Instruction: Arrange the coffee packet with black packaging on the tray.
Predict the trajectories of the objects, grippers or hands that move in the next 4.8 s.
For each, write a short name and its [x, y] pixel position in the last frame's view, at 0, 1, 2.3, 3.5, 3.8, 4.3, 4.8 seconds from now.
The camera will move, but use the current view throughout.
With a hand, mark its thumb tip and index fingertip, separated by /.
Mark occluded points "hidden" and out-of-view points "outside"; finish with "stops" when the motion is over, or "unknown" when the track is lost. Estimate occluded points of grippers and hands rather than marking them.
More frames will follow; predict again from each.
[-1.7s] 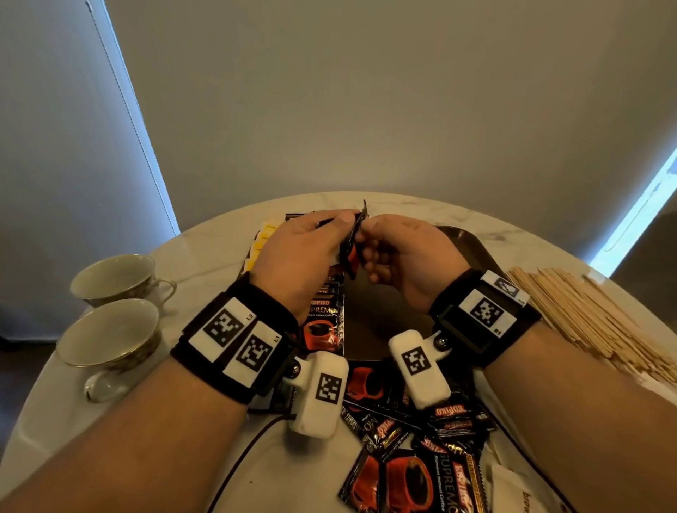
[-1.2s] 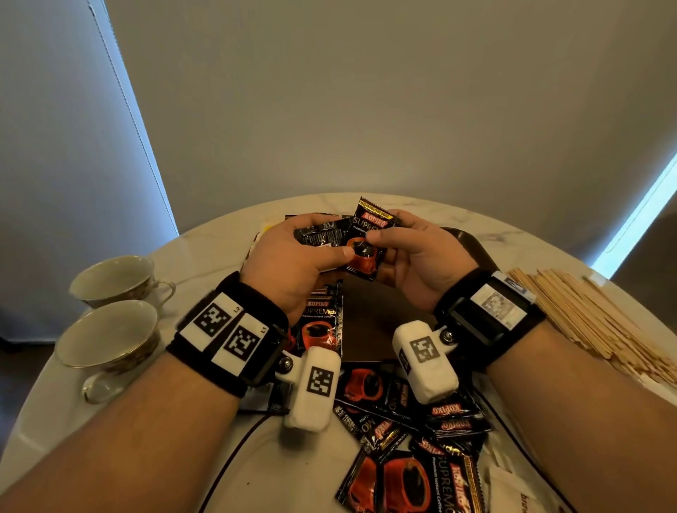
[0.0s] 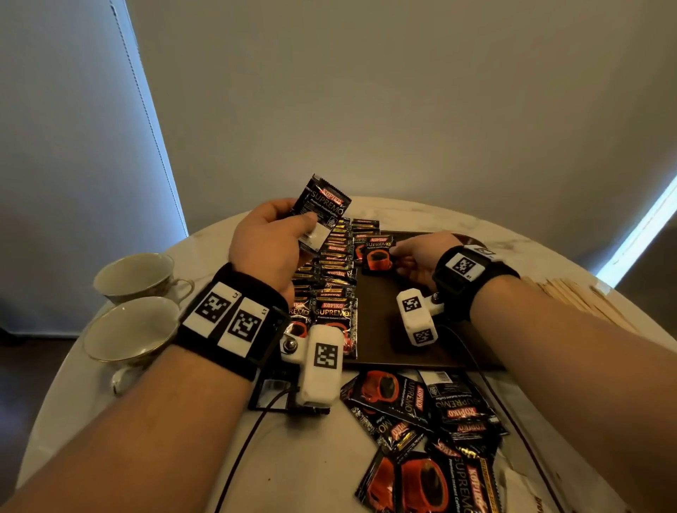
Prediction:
black coffee packet: [319, 212] [347, 227] [383, 250] [369, 262] stops
bunch of black coffee packets: [425, 439] [425, 439] [425, 439] [425, 439] [425, 439] [407, 427] [351, 426]
left hand: [312, 217]/[307, 203] [351, 240]/[343, 233] [372, 266]/[386, 225] [307, 234]/[305, 213] [304, 236]/[309, 217] [355, 453]/[333, 391] outside/[315, 400]
right hand: [390, 253]/[392, 250] [365, 214]/[365, 235] [389, 212]/[379, 225] [380, 263]/[386, 264] [379, 264]/[386, 263] outside/[408, 381] outside/[344, 402]

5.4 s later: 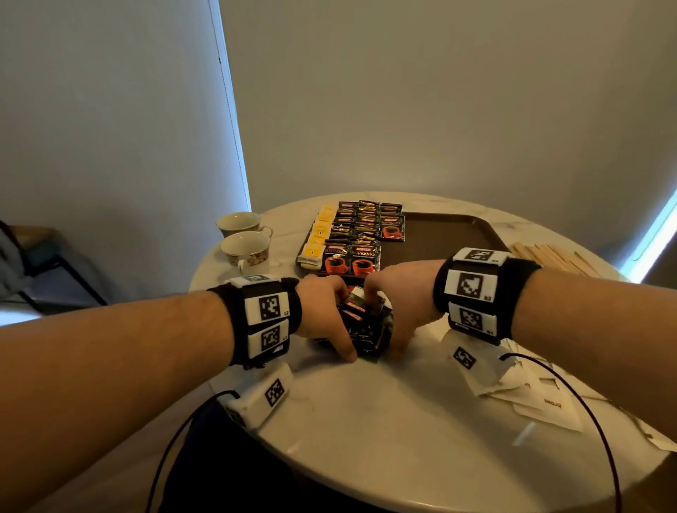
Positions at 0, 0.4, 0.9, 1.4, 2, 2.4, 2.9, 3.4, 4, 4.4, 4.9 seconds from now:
bunch of black coffee packets: [365, 323] [355, 325] [346, 320] [343, 326] [344, 316] [354, 296] [379, 235] [411, 211] [380, 230] [370, 232] [328, 214]
black coffee packet: hidden hidden hidden hidden hidden [374, 351] [387, 337] [376, 290] hidden hidden hidden
left hand: [356, 356]/[345, 297] [350, 349]/[338, 297] [345, 346]/[330, 307] [340, 338]/[327, 305] [334, 325]/[337, 269] [338, 285]/[327, 249] [399, 327]/[361, 302] [385, 286]/[377, 280] [374, 172]/[392, 199] [366, 193]/[376, 202] [333, 189]/[344, 194]
right hand: [388, 352]/[370, 304] [378, 334]/[363, 313] [344, 324]/[359, 322] [349, 337]/[345, 307] [354, 335]/[336, 282] [359, 314]/[349, 293] [384, 249]/[382, 233] [412, 220]/[414, 206] [387, 223]/[382, 224] [379, 234]/[375, 210] [375, 206]/[376, 191]

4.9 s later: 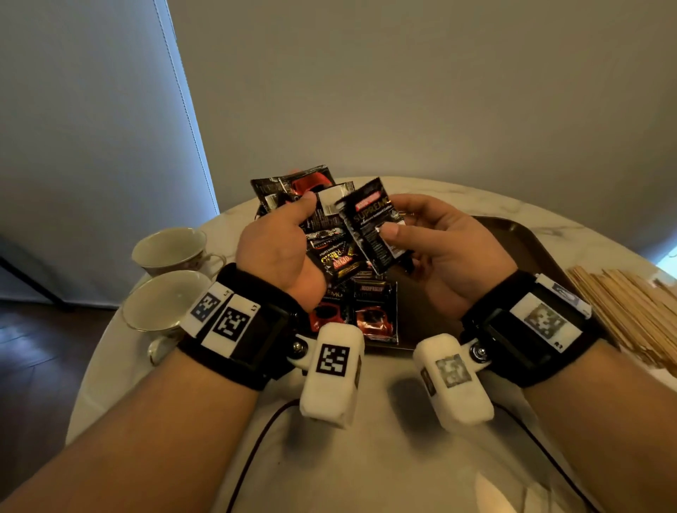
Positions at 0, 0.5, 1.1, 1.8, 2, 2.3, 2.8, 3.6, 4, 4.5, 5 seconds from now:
bunch of black coffee packets: [312, 222] [343, 226] [306, 225] [303, 230] [311, 236] [327, 236] [340, 248] [337, 244] [320, 242] [315, 239] [337, 254]
black coffee packet: [372, 225] [383, 225] [317, 197] [316, 209] [324, 214] [364, 236] [396, 230] [386, 226] [414, 231] [404, 253] hidden
black coffee packet: hidden hidden hidden hidden hidden hidden [353, 254] [347, 254] [325, 240] [317, 236] [355, 241]
left hand: [318, 198]/[335, 201] [376, 208]/[373, 214] [322, 208]/[322, 212] [321, 216]/[323, 221] [329, 222]/[330, 222] [361, 243]/[358, 234] [355, 224]/[359, 229] [366, 264]/[368, 244] [338, 244]/[341, 239] [322, 240]/[333, 226] [375, 248]/[363, 244]
right hand: [388, 234]/[386, 202] [388, 230]/[396, 220] [390, 272]/[403, 283] [399, 248]/[392, 252] [392, 247]/[383, 250] [383, 231]/[386, 241] [390, 233]/[411, 244] [399, 228]/[392, 230] [429, 238]/[429, 228] [422, 256]/[422, 253] [401, 227]/[396, 232]

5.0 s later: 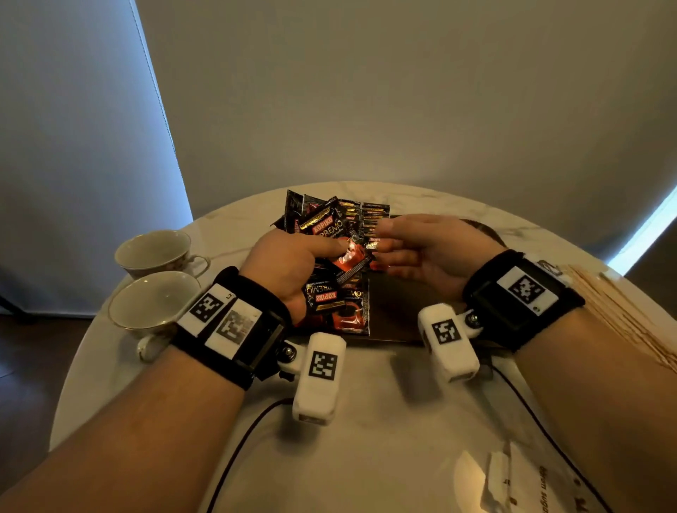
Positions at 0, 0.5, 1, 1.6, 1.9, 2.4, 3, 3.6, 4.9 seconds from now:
bunch of black coffee packets: [319, 254] [321, 261] [324, 257] [314, 249] [309, 247] [321, 253] [327, 252] [337, 251] [312, 247]
black coffee packet: [336, 241] [352, 251] [364, 234] [389, 259] [381, 261] [384, 263] [384, 263] hidden hidden
black coffee packet: hidden hidden hidden [325, 241] [320, 239] [343, 243] [382, 224] [383, 235] [390, 272]
black coffee packet: hidden hidden hidden hidden hidden hidden hidden [346, 226] [307, 226]
left hand: [355, 247]/[343, 244] [350, 219]/[352, 237] [369, 261]/[358, 252] [326, 234]/[328, 235] [321, 233]/[324, 233] [341, 239]/[338, 239] [347, 220]/[349, 236] [365, 256]/[363, 254] [326, 230]/[334, 235]
right hand: [378, 227]/[374, 232] [359, 269]/[357, 246] [372, 226]/[367, 238] [407, 257]/[405, 252] [395, 258]/[399, 259] [396, 228]/[397, 241] [387, 241]/[394, 233] [369, 269]/[365, 226] [402, 268]/[404, 263]

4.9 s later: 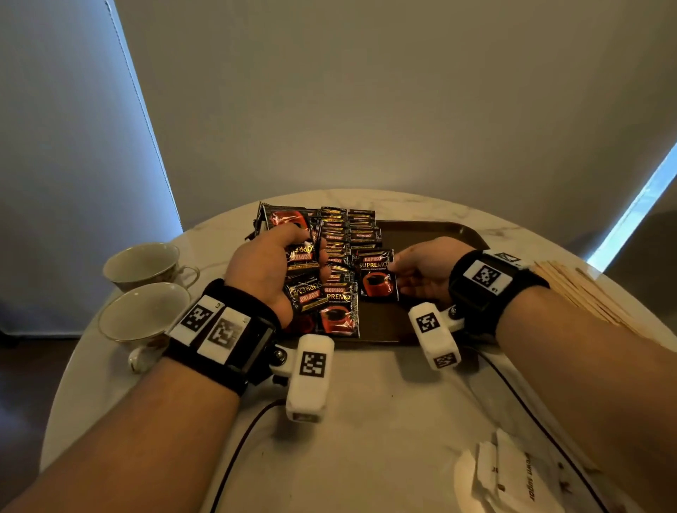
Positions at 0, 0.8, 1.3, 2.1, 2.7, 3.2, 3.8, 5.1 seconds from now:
bunch of black coffee packets: [299, 254] [307, 259] [316, 256] [305, 242] [301, 250] [301, 252] [318, 260] [320, 262]
black coffee packet: [293, 233] [308, 241] [359, 234] [359, 270] [383, 281] [369, 285] [370, 288] hidden
black coffee packet: hidden hidden [308, 219] [303, 214] [288, 222] [286, 223] [315, 236] [370, 256]
left hand: [312, 236]/[321, 241] [310, 236]/[326, 241] [357, 242]/[350, 245] [339, 240]/[332, 242] [322, 232]/[325, 244] [321, 234]/[325, 245] [342, 250]/[346, 262] [361, 260]/[352, 245]
right hand: [388, 271]/[391, 266] [395, 259]/[394, 268] [365, 245]/[360, 239] [359, 258]/[353, 253] [398, 279]/[398, 272] [382, 276]/[385, 276] [395, 257]/[395, 265] [381, 263]/[380, 244]

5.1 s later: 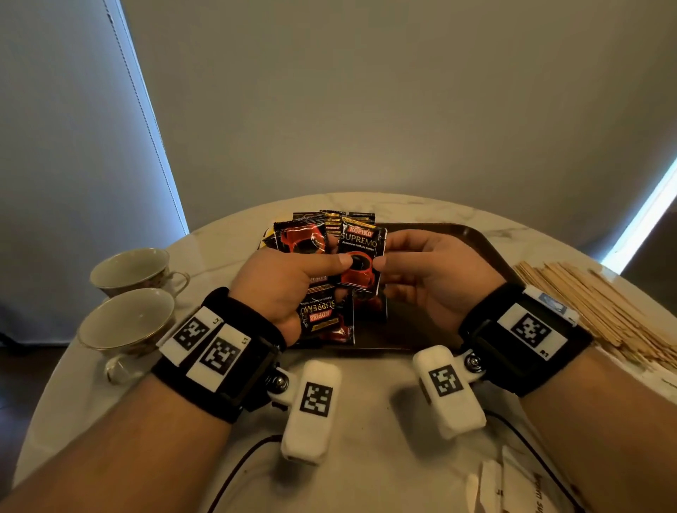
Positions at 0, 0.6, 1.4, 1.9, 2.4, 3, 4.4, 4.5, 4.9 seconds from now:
bunch of black coffee packets: [310, 264] [302, 272] [320, 273] [308, 260] [314, 265] [303, 269] [319, 253] [316, 250] [298, 261]
black coffee packet: [360, 257] [371, 295] [372, 307] [372, 307] [372, 307] hidden hidden hidden hidden
black coffee packet: hidden hidden [325, 268] [365, 263] [361, 253] [376, 311] [374, 325] stops
black coffee packet: hidden hidden hidden hidden hidden hidden [371, 262] [369, 260] [375, 286]
left hand: [353, 262]/[344, 246] [322, 242]/[326, 252] [332, 249]/[334, 253] [319, 258]/[325, 235] [352, 275]/[343, 260] [316, 256]/[317, 241] [357, 268]/[355, 244] [356, 267]/[351, 243] [316, 238]/[316, 241]
right hand: [376, 265]/[374, 245] [391, 300]/[388, 292] [364, 256]/[365, 266] [382, 243]/[375, 236] [379, 236]/[373, 236] [390, 296]/[386, 279] [384, 229]/[382, 213] [387, 225]/[387, 213] [396, 269]/[385, 259]

